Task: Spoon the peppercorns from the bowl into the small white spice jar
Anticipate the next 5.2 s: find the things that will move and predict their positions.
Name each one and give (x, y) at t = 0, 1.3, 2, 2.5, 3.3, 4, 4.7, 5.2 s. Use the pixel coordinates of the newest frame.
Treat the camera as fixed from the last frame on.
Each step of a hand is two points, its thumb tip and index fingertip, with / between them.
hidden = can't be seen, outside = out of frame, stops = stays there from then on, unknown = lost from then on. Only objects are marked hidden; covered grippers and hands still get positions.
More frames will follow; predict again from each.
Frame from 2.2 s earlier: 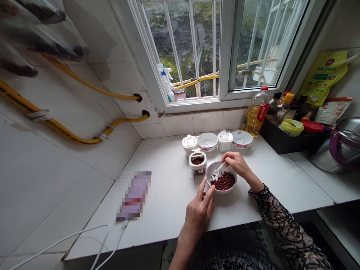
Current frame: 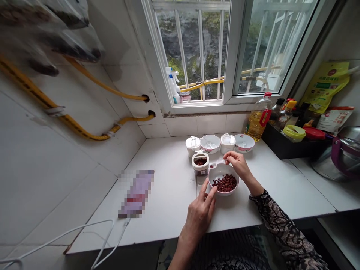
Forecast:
small white plastic spoon: (218, 163) (221, 173) (220, 163) (212, 157) (222, 173) (208, 157) (220, 175) (222, 173)
right hand: (227, 158)/(224, 159) (227, 165)/(223, 169) (227, 158)/(224, 159) (221, 156)/(216, 158) (226, 165)/(222, 169) (216, 158)/(210, 160) (223, 169)/(219, 175) (227, 164)/(224, 169)

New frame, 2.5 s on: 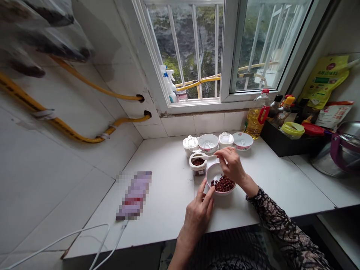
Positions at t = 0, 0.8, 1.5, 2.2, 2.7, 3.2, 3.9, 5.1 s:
small white plastic spoon: (210, 157) (220, 172) (205, 157) (218, 174) (221, 173) (221, 173) (212, 156) (220, 171)
right hand: (219, 155)/(213, 157) (224, 165)/(220, 169) (214, 158)/(207, 160) (221, 169)/(218, 174) (225, 164)/(222, 168) (225, 164)/(222, 168) (220, 153)/(216, 154) (225, 164)/(221, 167)

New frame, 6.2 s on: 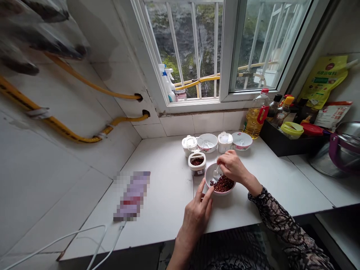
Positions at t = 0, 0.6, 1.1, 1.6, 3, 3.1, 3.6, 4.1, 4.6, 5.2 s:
small white plastic spoon: (217, 170) (219, 171) (218, 169) (205, 158) (215, 163) (211, 157) (214, 161) (223, 169) (223, 170) (220, 170)
right hand: (221, 163)/(218, 167) (224, 164)/(221, 166) (224, 161)/(221, 163) (214, 158)/(208, 161) (222, 158)/(219, 159) (220, 153)/(217, 154) (221, 156)/(217, 160) (227, 162)/(223, 166) (228, 160)/(224, 162) (226, 162)/(223, 165)

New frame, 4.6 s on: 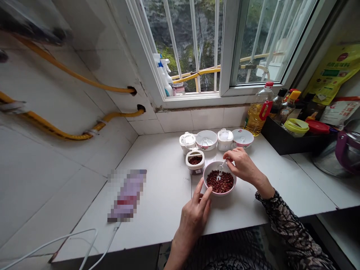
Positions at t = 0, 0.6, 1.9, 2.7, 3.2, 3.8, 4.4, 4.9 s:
small white plastic spoon: (222, 170) (219, 169) (217, 162) (217, 168) (218, 167) (208, 153) (216, 167) (216, 170)
right hand: (228, 159)/(223, 161) (226, 161)/(222, 164) (223, 157)/(219, 160) (225, 160)/(220, 163) (225, 160)/(221, 162) (219, 150)/(216, 151) (221, 159)/(218, 163) (222, 162)/(219, 164)

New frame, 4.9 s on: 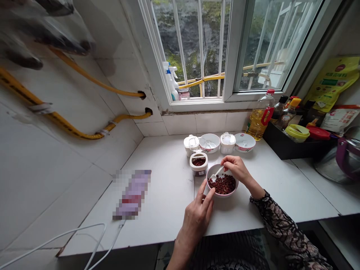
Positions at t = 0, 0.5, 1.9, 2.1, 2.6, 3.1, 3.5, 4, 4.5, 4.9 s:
small white plastic spoon: (218, 172) (219, 165) (203, 159) (212, 162) (217, 173) (220, 170) (212, 155) (219, 162) (218, 172) (219, 170)
right hand: (224, 165)/(221, 166) (226, 159)/(223, 160) (211, 160)/(204, 164) (222, 157)/(217, 161) (223, 166)/(219, 170) (227, 163)/(224, 164) (222, 152)/(219, 152) (226, 156)/(222, 159) (224, 165)/(220, 168) (226, 162)/(223, 163)

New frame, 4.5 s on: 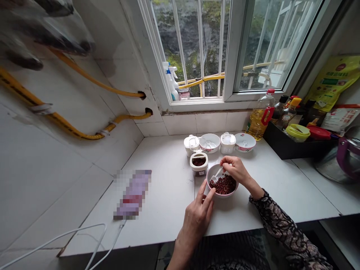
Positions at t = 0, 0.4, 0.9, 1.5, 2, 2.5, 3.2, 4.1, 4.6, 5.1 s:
small white plastic spoon: (218, 173) (220, 170) (209, 156) (220, 170) (220, 170) (218, 165) (221, 163) (220, 170) stops
right hand: (224, 165)/(220, 168) (226, 162)/(223, 163) (217, 154)/(213, 155) (223, 164)/(220, 168) (226, 162)/(223, 164) (225, 159)/(223, 159) (228, 157)/(224, 159) (227, 162)/(224, 163) (222, 166)/(219, 170) (225, 164)/(222, 165)

